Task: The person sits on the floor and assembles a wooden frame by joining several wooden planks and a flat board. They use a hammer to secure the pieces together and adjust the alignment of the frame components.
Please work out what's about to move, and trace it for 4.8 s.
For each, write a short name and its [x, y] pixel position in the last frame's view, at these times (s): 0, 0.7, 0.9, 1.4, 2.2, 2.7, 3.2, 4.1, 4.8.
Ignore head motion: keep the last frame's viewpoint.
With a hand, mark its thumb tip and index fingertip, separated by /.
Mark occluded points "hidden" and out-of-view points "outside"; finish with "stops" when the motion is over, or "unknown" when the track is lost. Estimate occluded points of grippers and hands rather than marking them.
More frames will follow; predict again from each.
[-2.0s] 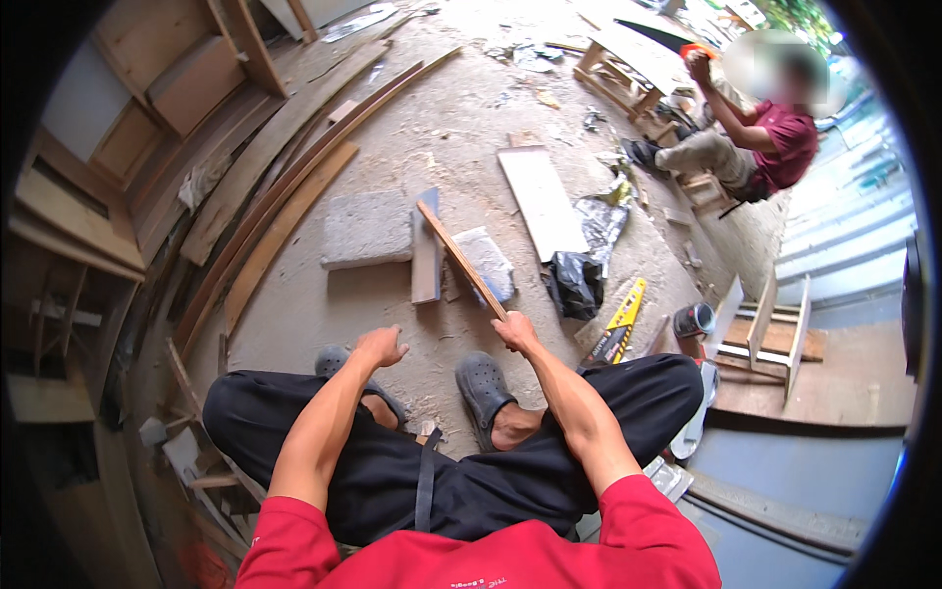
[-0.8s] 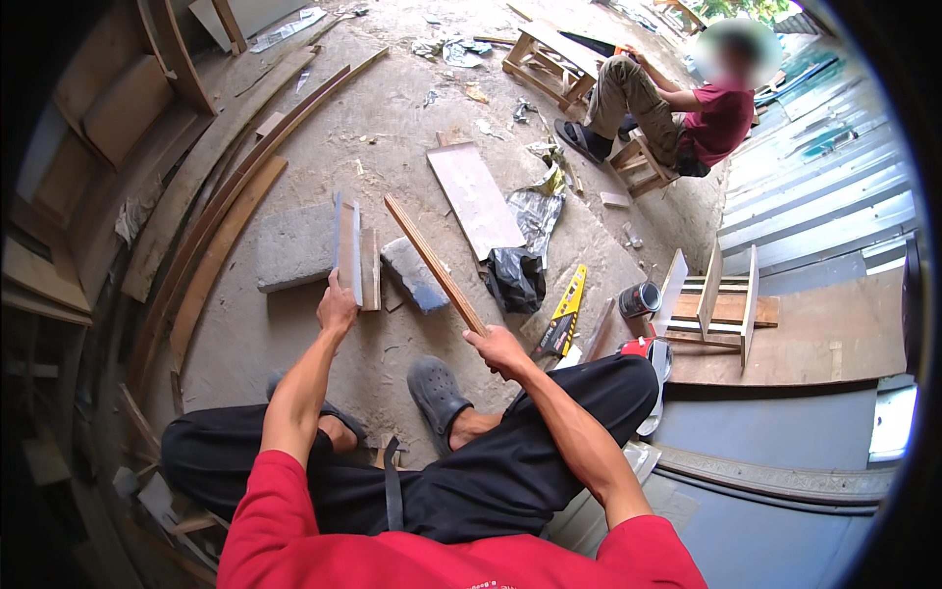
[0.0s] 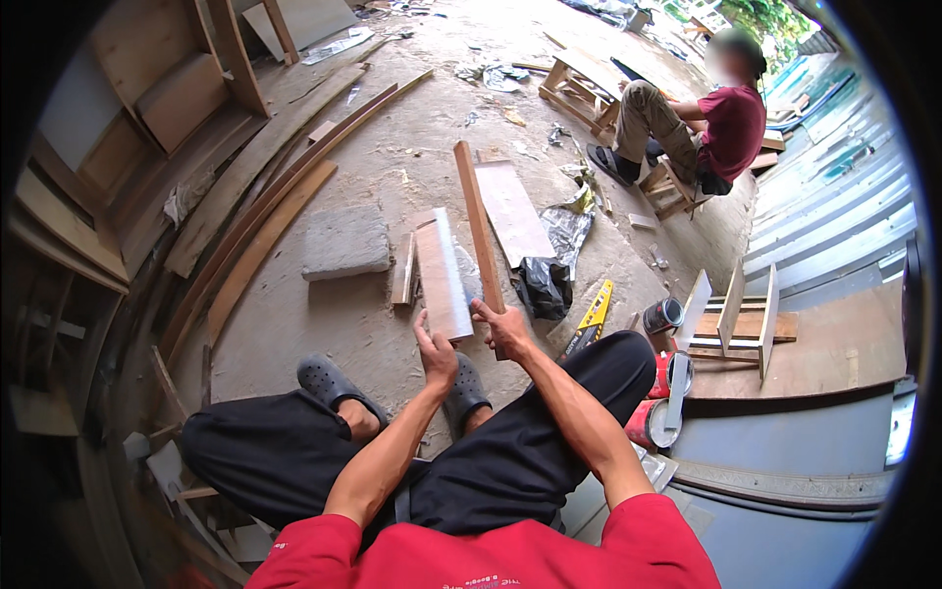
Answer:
light brown plywood strip: [480, 236] [370, 214] [384, 211] [454, 249] [518, 270] [484, 245] [454, 255] [441, 260] [475, 263]
small flat board with blue-white paint: [442, 277] [377, 284] [401, 279] [472, 290] [505, 303] [489, 307] stops
small wooden block: hidden [359, 348] [359, 348] [365, 347] [424, 318] [436, 314] stops
short wooden plank with white paint: [405, 269] [405, 269] [405, 269] [405, 269] [405, 269] [407, 266] [407, 267] [406, 269] [450, 299]
left hand: [433, 331]/[424, 312] [384, 363]/[378, 363] [376, 376]/[364, 375] [366, 369]/[357, 355] [433, 322]/[418, 315] [424, 284]/[395, 286] [420, 302]/[393, 290] [417, 304]/[397, 297] [458, 328]/[458, 335]
right hand: [474, 304]/[482, 319] [394, 288]/[400, 290] [413, 282]/[423, 285] [495, 308]/[503, 305] [517, 332]/[521, 335] [492, 319]/[502, 319] [457, 328]/[465, 329] [447, 330]/[455, 333] [458, 317]/[457, 327]

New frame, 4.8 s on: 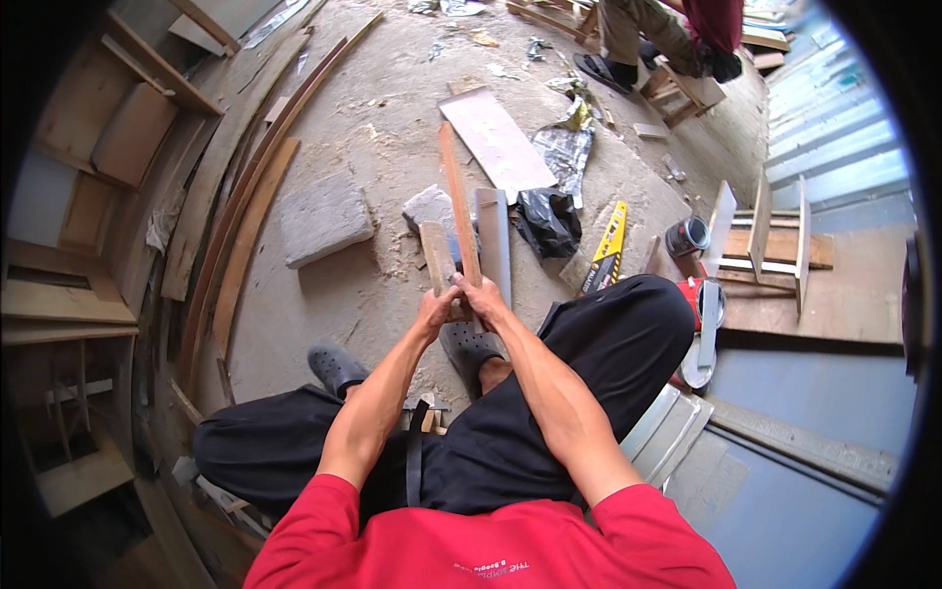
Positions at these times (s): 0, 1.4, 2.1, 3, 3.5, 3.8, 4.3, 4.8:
light brown plywood strip: [461, 214] [567, 233] [421, 245] stops
short wooden plank with white paint: [439, 262] [570, 304] [570, 304] [570, 304] [570, 304] [570, 304] [570, 304] hidden
dark brown wooden batten: [649, 258] [649, 258] [649, 258] [631, 297] [636, 290] [616, 234] [417, 181] [235, 342]
left hand: [458, 287]/[461, 293] [484, 298]/[475, 291] [402, 312]/[399, 308] [471, 289]/[469, 286] [470, 288]/[469, 286] [480, 288]/[477, 285] [392, 245]/[382, 227] [156, 416]/[153, 385]
right hand: [456, 275]/[458, 284] [544, 301]/[562, 306] [449, 298]/[461, 279] [591, 353]/[613, 359] [596, 338]/[598, 340] [597, 310]/[600, 309] [477, 255]/[494, 264] [320, 318]/[353, 318]

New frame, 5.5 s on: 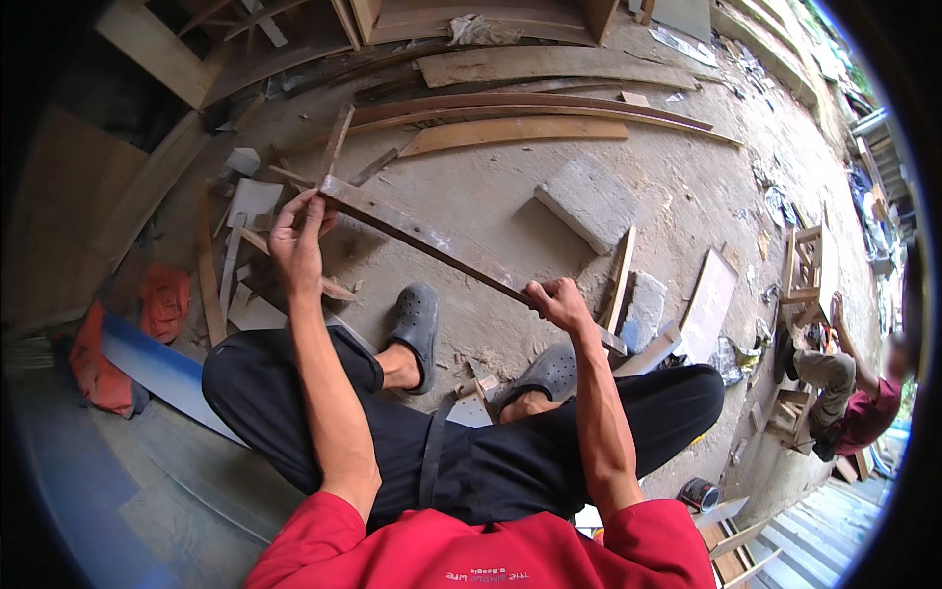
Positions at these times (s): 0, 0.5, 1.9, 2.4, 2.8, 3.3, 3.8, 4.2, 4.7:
dark brown wooden batten: [449, 253] [573, 270] [612, 304] [622, 309] [621, 313] [622, 314] [624, 315] [627, 313] [613, 297]
left hand: [316, 199]/[318, 189] [456, 168]/[463, 170] [557, 223]/[555, 222] [583, 236]/[574, 234] [596, 250]/[585, 245] [602, 249]/[590, 245] [610, 251]/[595, 244] [610, 251]/[595, 245] [590, 228]/[594, 215]
right hand: [529, 282]/[542, 307] [603, 321]/[604, 333] [596, 346]/[608, 350] [612, 357]/[616, 363] [612, 364]/[613, 370] [612, 364]/[613, 375] [610, 366]/[610, 377] [610, 364]/[611, 374] [612, 355]/[614, 367]

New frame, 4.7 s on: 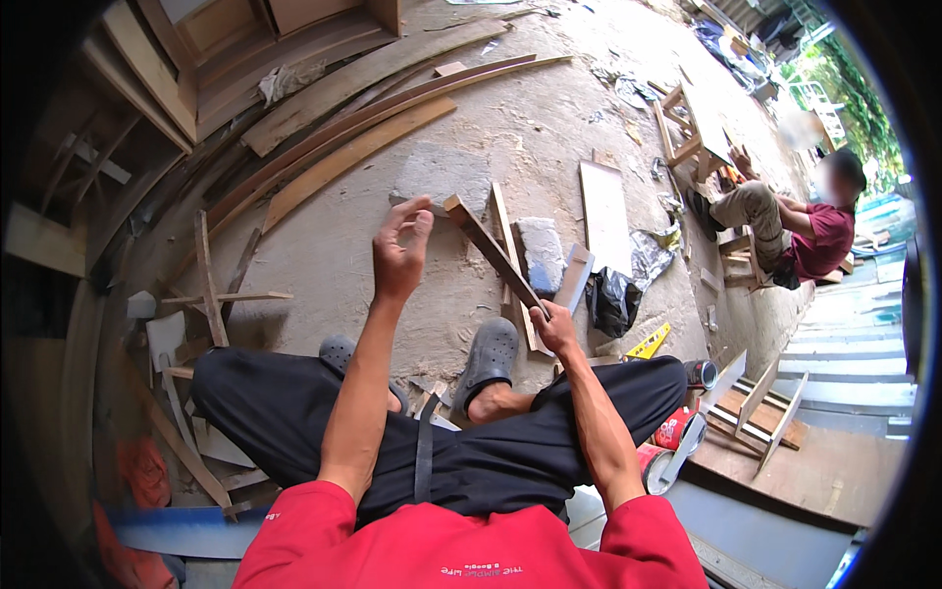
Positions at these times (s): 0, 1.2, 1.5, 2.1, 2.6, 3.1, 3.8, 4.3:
dark brown wooden batten: [496, 258] [507, 266] [507, 265] [508, 260] [486, 253] [446, 219] [467, 176] [521, 203]
left hand: [428, 214]/[428, 200] [455, 227]/[446, 223] [454, 227]/[444, 222] [452, 223]/[442, 224] [423, 209]/[418, 215] [352, 199]/[357, 206] [294, 257]/[320, 259] [348, 195]/[310, 192]
right hand: [528, 308]/[538, 316] [538, 317]/[553, 322] [537, 317]/[551, 321] [542, 310]/[555, 311] [526, 302]/[543, 302] [515, 257]/[545, 257] [498, 228]/[508, 225] [525, 215]/[536, 226]

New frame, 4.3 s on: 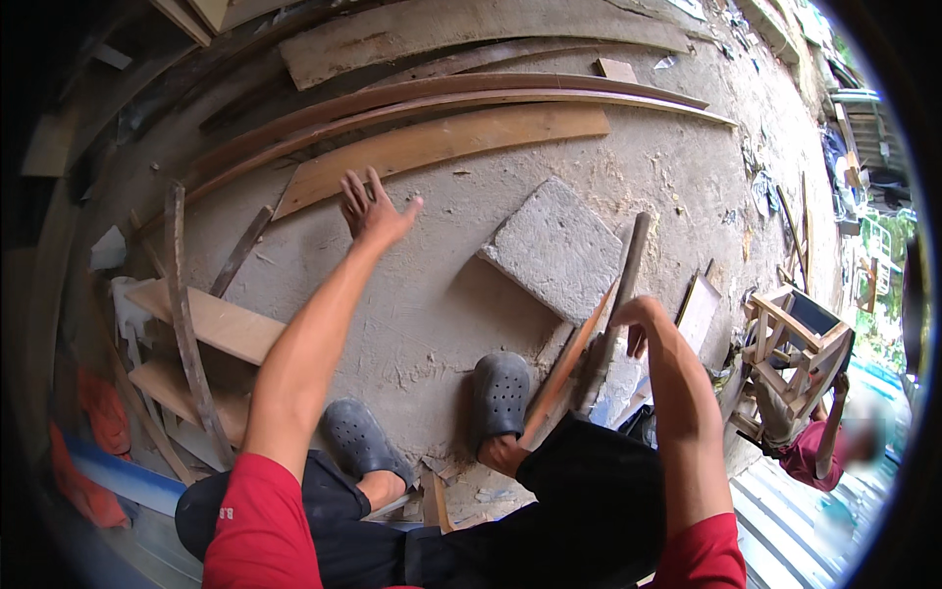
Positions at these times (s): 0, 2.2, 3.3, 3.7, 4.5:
pair of long thin wooden strips: [442, 94] [389, 113] [448, 103] [429, 93] [378, 98]
left hand: [418, 199]/[363, 169] [413, 174]/[348, 172] unknown
right hand: [619, 321]/[622, 337] [464, 91]/[468, 83] [453, 124]/[459, 103] [448, 108]/[457, 94] [444, 115]/[447, 93]

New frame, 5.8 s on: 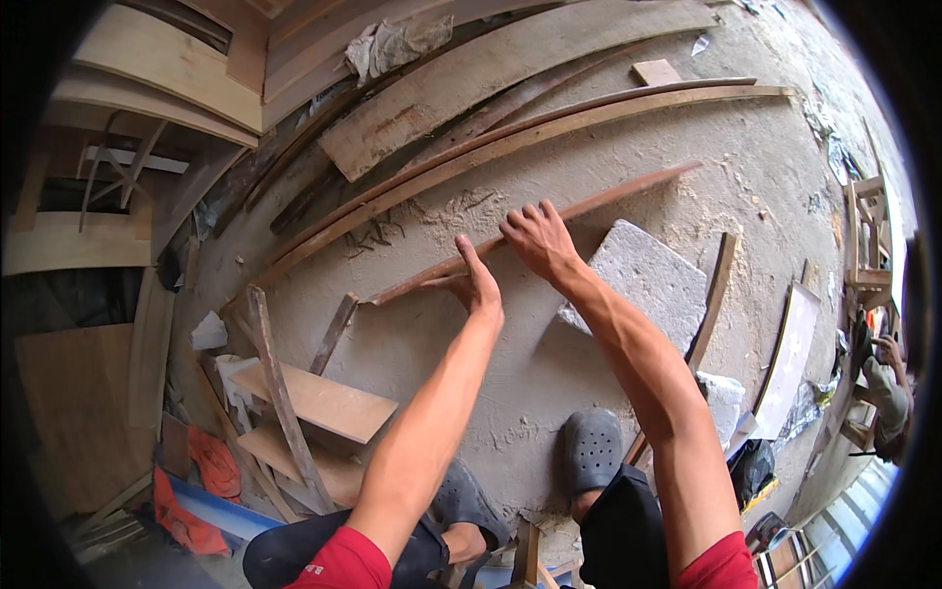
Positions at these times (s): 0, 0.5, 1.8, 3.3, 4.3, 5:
wide reddish-brown plank with angled end: [527, 236] [485, 245] [316, 315] [462, 212] [471, 381] [447, 370]
left hand: [462, 241]/[429, 280] [362, 316]/[372, 297] [167, 522]/[194, 480] [343, 555]/[375, 494] [344, 523]/[382, 506] [271, 462]/[327, 464]
right hand: [514, 241]/[508, 232] [542, 323]/[522, 269] [336, 498]/[387, 407] outside/[374, 460] [455, 429]/[582, 275] [378, 558]/[449, 452]

